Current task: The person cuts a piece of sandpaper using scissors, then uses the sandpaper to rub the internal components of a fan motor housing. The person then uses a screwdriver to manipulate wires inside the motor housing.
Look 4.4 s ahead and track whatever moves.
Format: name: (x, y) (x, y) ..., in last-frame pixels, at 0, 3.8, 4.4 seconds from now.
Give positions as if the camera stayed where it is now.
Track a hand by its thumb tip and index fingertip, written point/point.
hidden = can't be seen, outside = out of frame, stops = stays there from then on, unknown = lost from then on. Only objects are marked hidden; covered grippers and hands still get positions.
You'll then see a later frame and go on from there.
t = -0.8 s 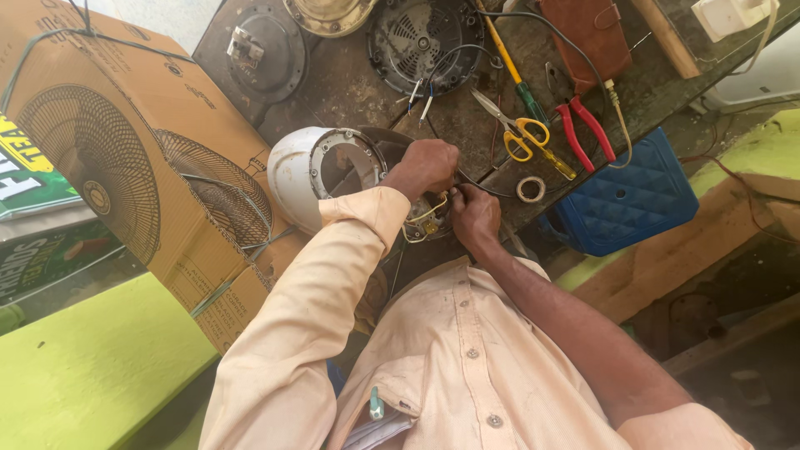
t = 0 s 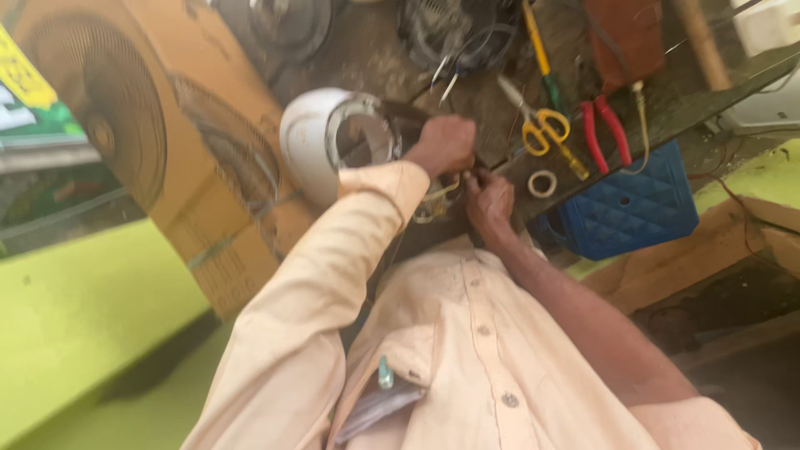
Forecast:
white plastic motor housing: (338, 140) (412, 179) (387, 196)
sandpaper strip: hidden (507, 157) (503, 192)
left hand: (463, 153)/(461, 147) (410, 167)/(403, 180) (446, 188)/(426, 185)
right hand: (467, 174)/(471, 174) (521, 147)/(515, 128) (447, 172)/(453, 144)

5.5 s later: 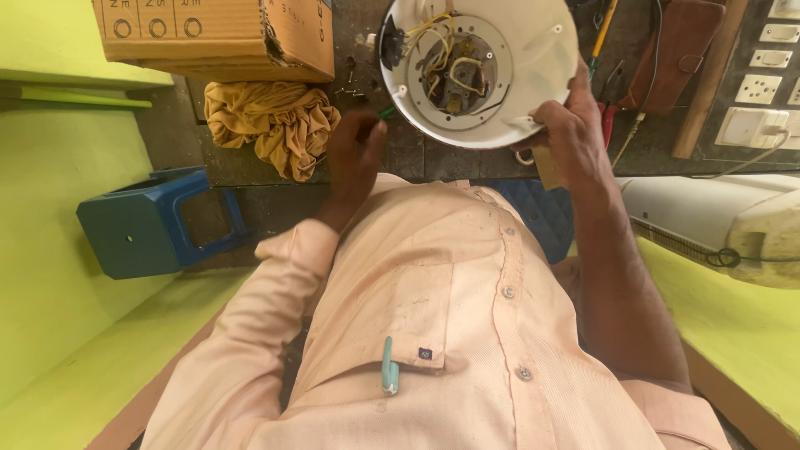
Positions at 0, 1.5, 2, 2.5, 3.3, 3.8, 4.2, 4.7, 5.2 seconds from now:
white plastic motor housing: (478, 63) (500, 70) (497, 66) (498, 70) (478, 74) (479, 73) (472, 71) (482, 72) (483, 71)
left hand: (382, 128)/(377, 124) outside outside outside/(445, 9) (383, 86)/(412, 97) (381, 86)/(409, 91) (359, 59)/(395, 59) (387, 64)/(400, 50) (391, 63)/(397, 51)
right hand: (541, 110)/(562, 43) (569, 100)/(581, 40) (565, 98)/(575, 44) (564, 111)/(577, 58) (536, 118)/(548, 61) (533, 116)/(553, 51) (531, 113)/(549, 60) stops

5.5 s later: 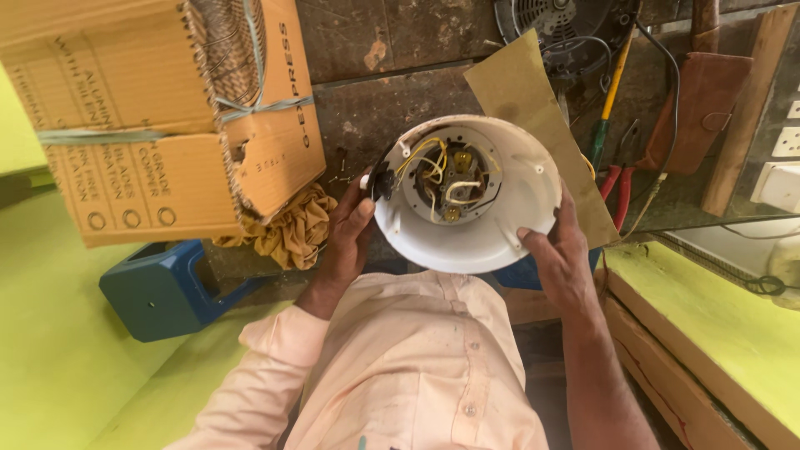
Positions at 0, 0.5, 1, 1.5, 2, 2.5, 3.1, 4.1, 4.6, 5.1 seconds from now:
white plastic motor housing: (465, 194) (464, 195) (462, 195) (458, 192) (453, 192) (445, 195) (409, 182) (415, 181) (455, 192) (453, 190)
left hand: (366, 204)/(379, 168) (368, 205)/(374, 165) (370, 203)/(374, 164) (421, 148)/(412, 112) (408, 143)/(405, 113) (395, 150)/(393, 119) (396, 137)/(391, 117) (392, 147)/(388, 123) (411, 156)/(404, 129) (404, 155)/(398, 131)
right hand: (527, 233)/(549, 175) (522, 237)/(552, 183) (524, 229)/(551, 175) (519, 219)/(541, 167) (513, 220)/(535, 166) (551, 226)/(536, 191) (469, 256)/(466, 229) (506, 264)/(493, 233) (526, 253)/(532, 215) (510, 244)/(526, 213)

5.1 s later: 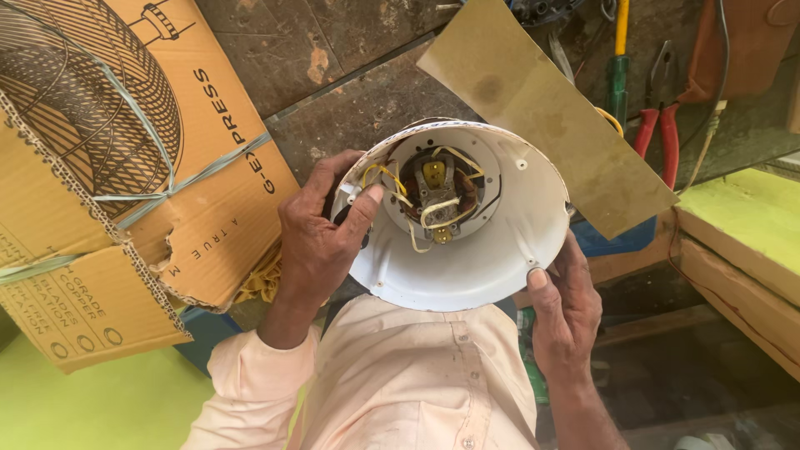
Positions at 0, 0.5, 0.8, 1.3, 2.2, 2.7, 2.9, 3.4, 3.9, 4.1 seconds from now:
white plastic motor housing: (451, 215) (449, 212) (447, 212) (446, 210) (464, 200) (460, 176) stops
left hand: (374, 190)/(362, 160) (373, 189)/(358, 158) (372, 191)/(356, 160) (371, 192)/(357, 160) (369, 192)/(348, 149) (312, 271)/(309, 251) (332, 238)/(329, 222) (335, 209)/(339, 200) (335, 221)/(331, 212) (327, 265)/(325, 250)
right hand: (539, 274)/(557, 222) (542, 270)/(561, 217) (542, 268)/(559, 216) (537, 265)/(553, 214) (552, 256)/(569, 206) (647, 271)/(632, 211) (666, 286)/(644, 231) (546, 323)/(550, 285) (406, 296)/(398, 265) (398, 250)/(367, 221)

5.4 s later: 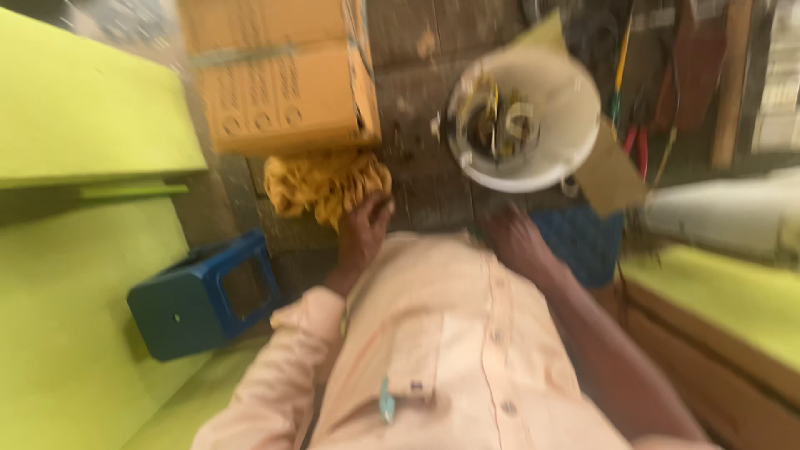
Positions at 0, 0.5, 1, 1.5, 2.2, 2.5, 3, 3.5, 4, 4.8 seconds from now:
white plastic motor housing: (521, 120) (521, 120) (537, 133) (543, 129) (549, 122) (548, 125) (548, 121) (544, 126) stops
long green-handled screwdriver: hidden (560, 241) (650, 108) (645, 97) (656, 106) (655, 106) (655, 105) (652, 107) (650, 104) (643, 98)
electric motor with yellow wires: (500, 127) (500, 127) (513, 131) (516, 128) (520, 122) stops
left hand: (392, 206)/(389, 196) (410, 190)/(416, 185) (429, 140)/(433, 128) (440, 148)/(460, 170) (452, 130)/(467, 116) (454, 130)/(467, 120) (454, 124)/(466, 112) (447, 132)/(461, 123) (446, 125)/(461, 116) (438, 135)/(456, 128)
right hand: (491, 240)/(483, 224) (564, 267)/(553, 255) (606, 134)/(620, 116) (596, 122)/(612, 94) (604, 130)/(621, 102) (602, 131)/(619, 105) (601, 132)/(621, 103) (599, 132)/(616, 105) (598, 129)/(616, 102) (594, 125)/(611, 96)

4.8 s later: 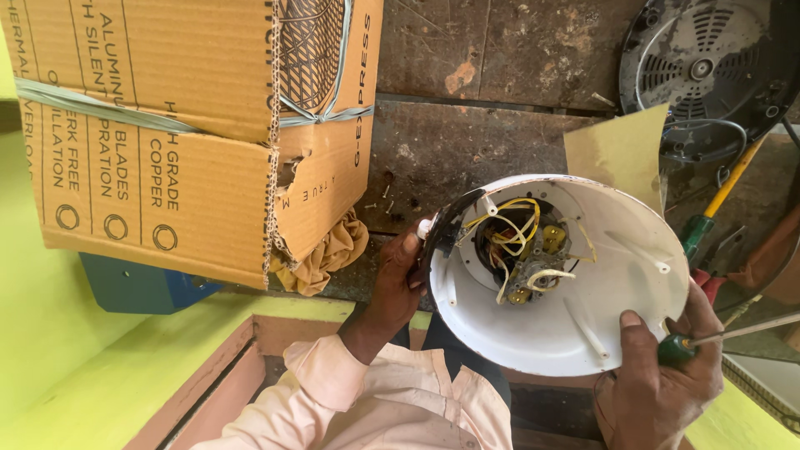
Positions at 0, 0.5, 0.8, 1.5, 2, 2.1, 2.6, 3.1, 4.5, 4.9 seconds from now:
white plastic motor housing: (558, 275) (557, 276) (555, 277) (560, 276) (540, 282) (537, 282) (540, 282) stops
long green-handled screwdriver: (725, 335) (725, 338) (718, 329) (725, 329) (743, 314) (745, 313) (764, 304) (793, 318) outside outside
left hand: (410, 235)/(444, 222) (410, 240)/(445, 224) (416, 244)/(439, 245) (420, 283)/(449, 257) (392, 281)/(409, 247) (385, 282)/(398, 247) (391, 273)/(418, 255) (363, 267)/(394, 239) outside/(421, 420) outside
right hand: (632, 318)/(680, 286) (630, 320)/(685, 285) (629, 317)/(678, 279) (636, 319)/(675, 289) (620, 325)/(659, 288) (620, 324)/(657, 289) (622, 322)/(657, 292) (697, 368)/(699, 331) outside outside

